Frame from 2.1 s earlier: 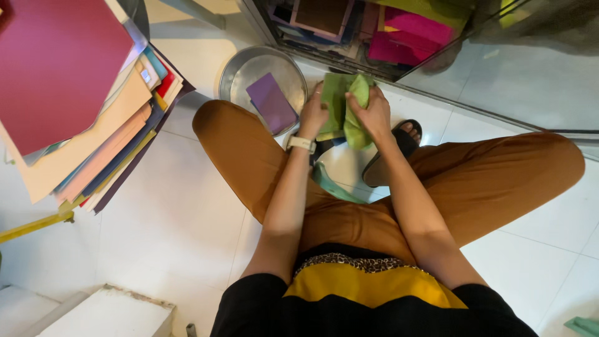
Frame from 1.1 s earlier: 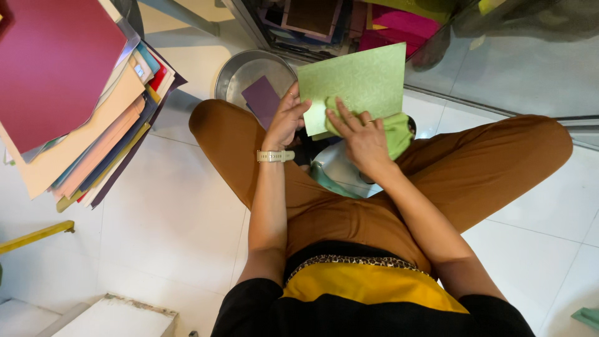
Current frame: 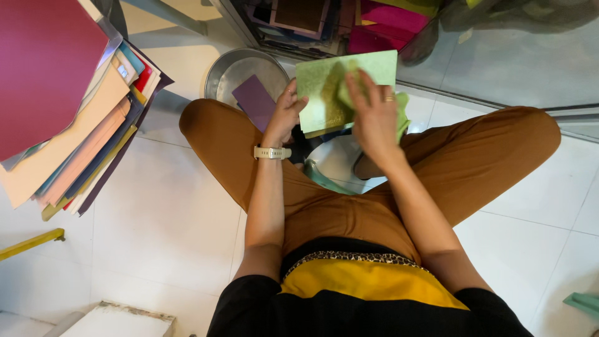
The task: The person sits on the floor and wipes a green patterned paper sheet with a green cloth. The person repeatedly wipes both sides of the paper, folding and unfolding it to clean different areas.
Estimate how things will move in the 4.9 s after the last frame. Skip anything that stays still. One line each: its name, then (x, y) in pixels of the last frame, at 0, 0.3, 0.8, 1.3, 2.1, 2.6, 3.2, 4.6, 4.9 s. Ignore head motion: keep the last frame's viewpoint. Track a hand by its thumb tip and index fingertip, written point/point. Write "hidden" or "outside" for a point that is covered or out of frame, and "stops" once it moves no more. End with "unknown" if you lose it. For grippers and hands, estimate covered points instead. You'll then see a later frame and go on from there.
green cloth: (386, 108) (379, 109) (412, 121) (362, 102) (356, 114) (337, 128) (348, 146) (347, 106) (369, 106)
green patterned paper sheet: (343, 90) (353, 92) (332, 91) (328, 78) (330, 83) (323, 76) (349, 66) (317, 62) (313, 71)
left hand: (306, 96)/(300, 74) (315, 107)/(312, 79) (296, 95)/(288, 72) (288, 91)/(276, 70) (286, 81)/(298, 73) (294, 85)/(299, 72) (296, 91)/(287, 75) (261, 83)/(275, 82) (272, 81)/(279, 77)
right hand: (364, 116)/(349, 81) (339, 112)/(316, 86) (384, 118)/(378, 81) (370, 128)/(354, 94) (327, 122)/(317, 114) (325, 119)/(318, 113) (402, 96)/(397, 94) (324, 136)/(297, 114) (386, 105)/(380, 70)

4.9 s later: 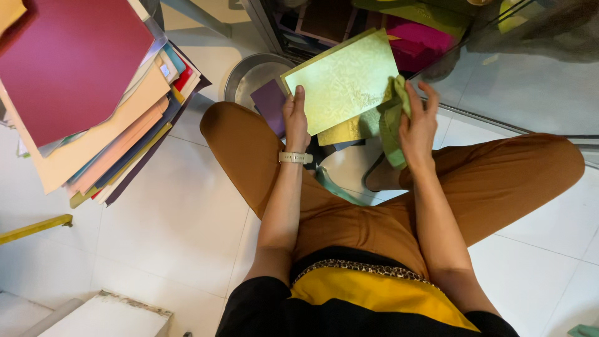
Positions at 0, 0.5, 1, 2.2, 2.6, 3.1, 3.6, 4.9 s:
green cloth: (393, 122) (382, 115) (411, 114) (427, 104) (374, 137) (391, 139) (348, 133) (381, 66)
green patterned paper sheet: (341, 82) (363, 72) (349, 82) (343, 86) (340, 91) (331, 67) (341, 63) (412, 12)
left hand: (300, 89)/(306, 85) (328, 96)/(331, 89) (317, 98)/(317, 98) (304, 104)/(304, 95) (304, 104)/(306, 101) (292, 93)/(292, 89) (296, 93)/(298, 84) (291, 93)/(244, 68)
right hand: (410, 122)/(408, 87) (342, 114)/(325, 96) (419, 93)/(431, 69) (453, 110)/(452, 67) (379, 133)/(370, 112) (393, 114)/(399, 101) (352, 97)/(352, 103) (408, 4)/(415, 19)

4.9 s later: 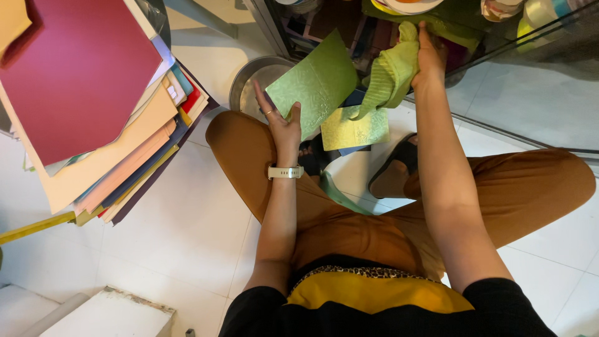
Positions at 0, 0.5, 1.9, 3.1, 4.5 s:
green cloth: (391, 73) (371, 88) (423, 139) (371, 159) (364, 158)
green patterned paper sheet: (314, 86) (334, 98) (365, 100) (354, 105) (378, 90)
left hand: (298, 101)/(250, 76) (317, 101)/(292, 85) (320, 99)/(307, 80) (328, 106)/(303, 84) (318, 106)/(318, 98)
right hand: (422, 11)/(429, 25) (377, 84)/(377, 67) (442, 117)/(462, 95) (357, 146)/(347, 133) (407, 125)/(404, 126)

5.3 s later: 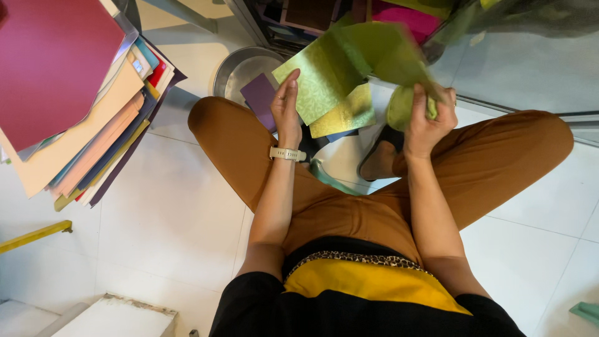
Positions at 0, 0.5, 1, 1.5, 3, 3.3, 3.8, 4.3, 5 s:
green cloth: (404, 107) (370, 127) (354, 138) (373, 99) (360, 91) (363, 102) (366, 107) (382, 109) (397, 134)
green patterned paper sheet: (393, 56) (360, 71) (351, 68) (348, 77) (347, 93) (351, 97) (350, 82) (330, 94) (336, 72)
bunch of green patterned sheets: (320, 77) (324, 45) hidden hidden hidden hidden hidden hidden hidden
left hand: (295, 83)/(297, 71) (297, 84)/(297, 71) (301, 82)/(301, 77) (305, 89)/(312, 98) (313, 91)/(325, 81) (307, 91)/(324, 84) (286, 85)/(304, 84) (280, 84)/(292, 91) (265, 85)/(279, 93)
right hand: (420, 87)/(421, 88) (384, 94)/(400, 113) (374, 93)/(376, 97) (370, 83)/(372, 71) (328, 95)/(313, 72) (322, 114)/(312, 87) (325, 120)/(310, 93) (348, 106)/(338, 80) (386, 88)/(384, 100)

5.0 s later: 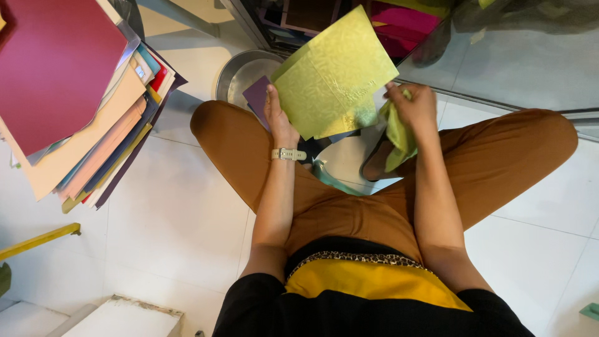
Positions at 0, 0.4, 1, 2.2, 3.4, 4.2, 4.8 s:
green cloth: (398, 133) (358, 142) (360, 140) (351, 71) (365, 70) (370, 68) (363, 100)
green patterned paper sheet: (335, 73) (327, 70) (341, 72) (374, 4) (385, 1) outside outside
bunch of green patterned sheets: hidden hidden (312, 52) (298, 82) (314, 93) (319, 91) (349, 82)
left hand: (265, 87)/(279, 94) (262, 88)/(276, 94) (277, 84)/(280, 76) (275, 93)/(276, 76) (296, 89)/(294, 73) (294, 94)/(293, 71) (323, 99)/(320, 80)
right hand: (386, 88)/(384, 99) (351, 107)/(352, 104) (354, 97)/(360, 104) (381, 0)/(384, 2) (380, 4)/(411, 16) (369, 3)/(362, 16) (295, 94)/(297, 82)

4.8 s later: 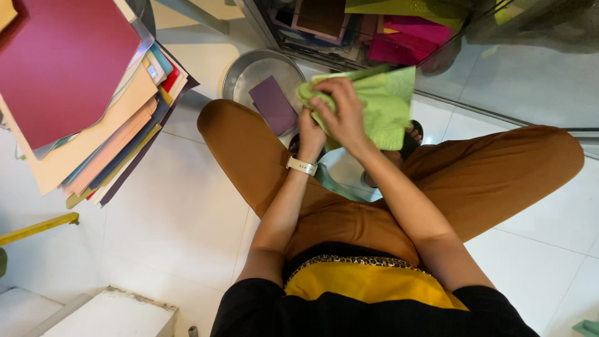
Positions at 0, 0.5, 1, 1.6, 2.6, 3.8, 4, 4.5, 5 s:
green cloth: (374, 109) (338, 104) (335, 99) (340, 98) (364, 98) (382, 130) (384, 128) (385, 124) (382, 107)
bunch of green patterned sheets: (360, 89) (332, 88) (328, 88) (325, 91) (371, 82) (340, 79) (363, 81) (354, 110) (360, 117)
left hand: (333, 104)/(331, 85) (312, 119)/(319, 96) (309, 120)/(312, 95) (308, 120)/(309, 92) (333, 101)/(327, 81) (307, 104)/(302, 93) (329, 110)/(317, 102) (340, 114)/(336, 89) (354, 120)/(338, 97)
right hand: (307, 99)/(310, 86) (361, 40)/(370, 22) outside outside/(370, 15) (361, 124)/(356, 89) (400, 109)/(403, 97) (390, 116)/(398, 96) (389, 113)/(398, 93) (388, 106)/(386, 69)

